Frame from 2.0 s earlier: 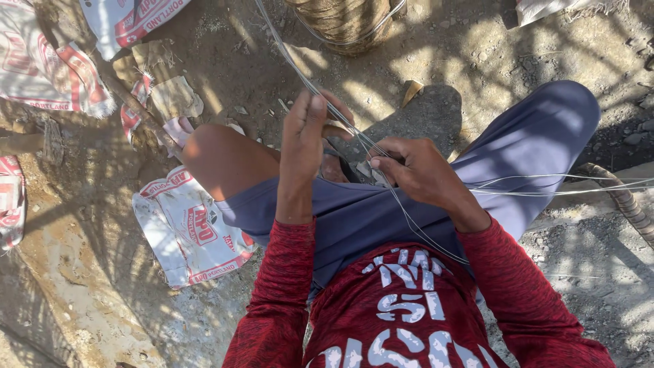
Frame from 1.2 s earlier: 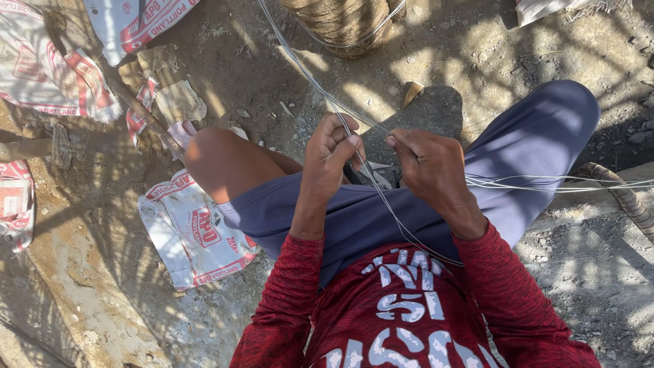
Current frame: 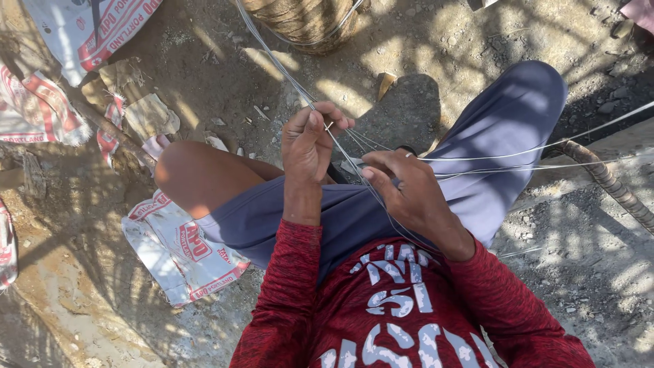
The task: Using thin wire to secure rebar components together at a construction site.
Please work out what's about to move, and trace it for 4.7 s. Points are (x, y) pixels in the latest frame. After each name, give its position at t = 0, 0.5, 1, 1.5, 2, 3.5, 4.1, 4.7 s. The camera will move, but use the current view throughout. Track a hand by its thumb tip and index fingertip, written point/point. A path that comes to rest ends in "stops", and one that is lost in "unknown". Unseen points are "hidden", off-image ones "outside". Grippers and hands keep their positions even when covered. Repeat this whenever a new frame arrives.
bundle of thin silver wires: (337, 138) (347, 134) (363, 157) (358, 168) (334, 155) (331, 158) (344, 159) (369, 164)
left hand: (312, 116)/(329, 109) (313, 107)/(338, 114) (302, 112)/(321, 124) (289, 115)/(306, 114) (290, 126)/(308, 132) (288, 113)/(309, 119) (312, 129)/(342, 141) (321, 138)/(351, 145)
right hand: (364, 173)/(367, 157) (393, 179)/(383, 180) (400, 181)/(387, 180) (443, 216)/(419, 203) (429, 186)/(417, 183) (365, 199)/(354, 199) (376, 193)/(368, 199) (413, 185)/(404, 174)

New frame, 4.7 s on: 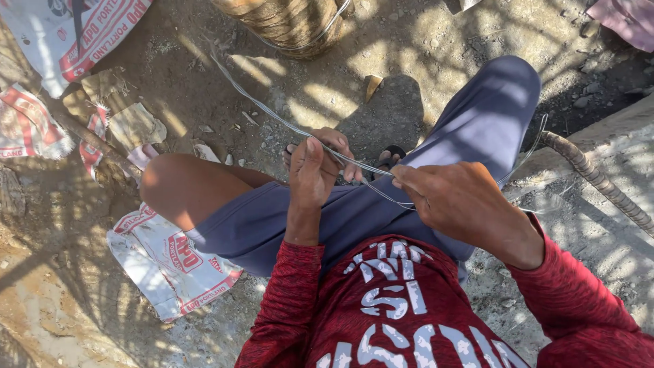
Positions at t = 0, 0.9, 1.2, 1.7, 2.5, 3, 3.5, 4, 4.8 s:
bundle of thin silver wires: (358, 166) (354, 173) (343, 160) (335, 152) (336, 161) (341, 167) (338, 151) (339, 154) (356, 158)
left hand: (310, 142)/(340, 148) (287, 149)/(316, 154) (282, 136)/(312, 137) (268, 130)/(291, 138) (275, 134)/(296, 143) (277, 134)/(300, 141) (284, 134)/(305, 144) (261, 140)/(286, 149) (281, 146)/(309, 147)
right hand: (401, 186)/(393, 175) (429, 191)/(410, 184) (408, 176)/(393, 168) (377, 166)/(369, 154) (381, 208)/(384, 202) (407, 198)/(403, 199) (413, 147)/(414, 149) (386, 155)/(386, 153) (377, 176)/(377, 170)

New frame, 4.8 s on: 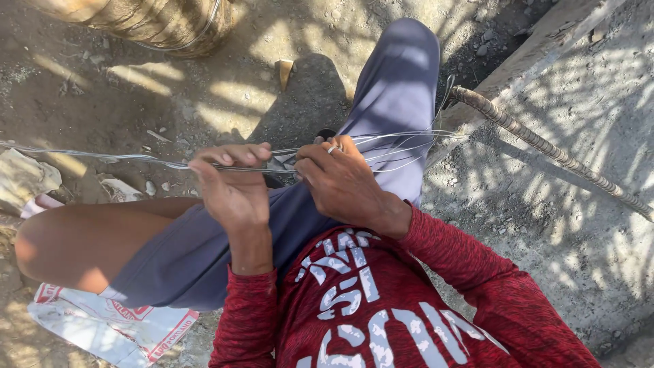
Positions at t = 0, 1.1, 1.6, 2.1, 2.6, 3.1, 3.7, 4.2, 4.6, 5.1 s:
bundle of thin silver wires: (274, 160) (214, 213) (178, 213) (177, 211) (216, 186) (201, 196) (193, 197) (187, 196) (198, 184) (201, 190)
left hand: (182, 169)/(219, 161) (105, 227)/(158, 208) (117, 221)/(169, 207) (115, 211)/(174, 194) (121, 201)/(177, 188) (109, 190)/(152, 185) (112, 189)/(152, 183) (123, 185)/(163, 182) (126, 183)/(172, 183) (229, 204)/(225, 177)
right hand: (303, 174)/(301, 168) (346, 206)/(342, 196) unknown

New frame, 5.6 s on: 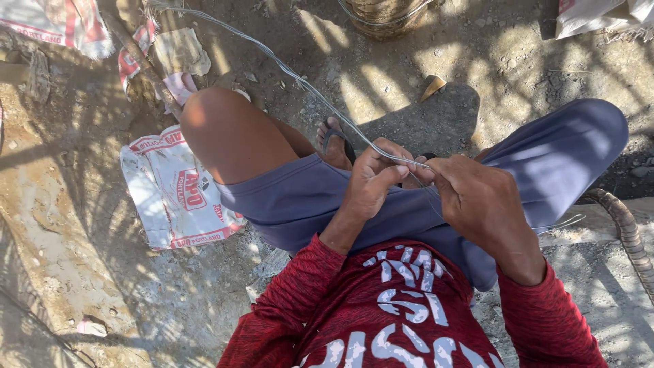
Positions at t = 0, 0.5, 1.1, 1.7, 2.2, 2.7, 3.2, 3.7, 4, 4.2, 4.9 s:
bundle of thin silver wires: (353, 128) (363, 122) (377, 112) (377, 117) (369, 126) (358, 134) (374, 129) (367, 132) (360, 130) (358, 137) (354, 132)
left hand: (402, 166)/(402, 160) (388, 145)/(393, 143) (388, 154)/(397, 135) (382, 144)/(396, 123) (384, 147)/(395, 146) (379, 162)/(397, 150) (397, 154)/(410, 161) (385, 154)/(404, 141) (378, 145)/(390, 148) (357, 130)/(367, 135) (349, 118)/(359, 128)
right hand: (432, 174)/(429, 166) (409, 193)/(406, 181) (466, 165)/(458, 152) (431, 177)/(426, 163) (418, 203)/(426, 175) (418, 201)/(408, 196) (428, 214)/(423, 199) (446, 187)/(440, 172) (434, 189)/(430, 176) (460, 206)/(440, 215) (437, 242)/(427, 247)

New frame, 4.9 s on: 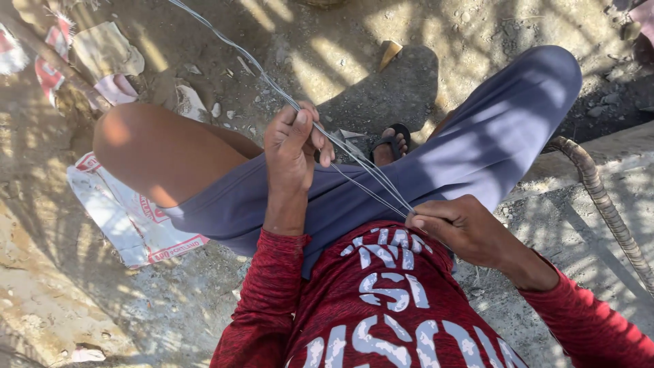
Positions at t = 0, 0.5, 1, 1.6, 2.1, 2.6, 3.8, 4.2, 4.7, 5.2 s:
bundle of thin silver wires: (312, 123) (314, 118) (319, 124) (343, 145) (246, 110) (282, 102) (265, 109) (267, 125) (276, 129) (275, 130)
left hand: (302, 110)/(316, 117) (301, 110)/(315, 117) (295, 104)/(308, 110) (328, 125)/(333, 141) (203, 95)/(220, 103) (250, 90)/(272, 93) (157, 89)/(198, 68) (119, 95)/(181, 102) (133, 103)/(193, 122) (125, 112)/(184, 129)
right hand: (417, 224)/(409, 229) (426, 194)/(421, 185) (422, 185)/(413, 189) (425, 207)/(410, 202) (531, 240)/(531, 197) (351, 190)/(351, 154) (374, 175)/(370, 164) (381, 190)/(377, 177) (410, 119)/(408, 114) (360, 168)/(365, 104)

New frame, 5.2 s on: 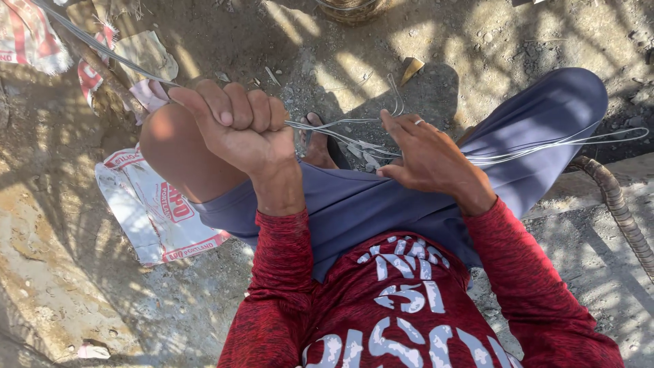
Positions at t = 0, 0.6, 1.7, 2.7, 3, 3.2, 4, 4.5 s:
bundle of thin silver wires: (307, 127) (291, 132) (413, 205) (450, 168) (444, 172) (435, 175) (432, 173) (478, 154)
left hand: (173, 100)/(224, 120) (109, 149)/(184, 162) (391, 281)/(386, 275) (456, 151)/(457, 159) (447, 147)/(449, 157) (446, 142)/(449, 151) (446, 162)/(444, 180) (469, 161)/(469, 178)
right hand: (378, 172)/(386, 111) (419, 122)/(405, 112) (539, 167)/(524, 138) (512, 153)/(501, 142) (509, 160)/(494, 161) (517, 168)/(502, 167) (455, 144)/(448, 149) (475, 134)/(483, 123)

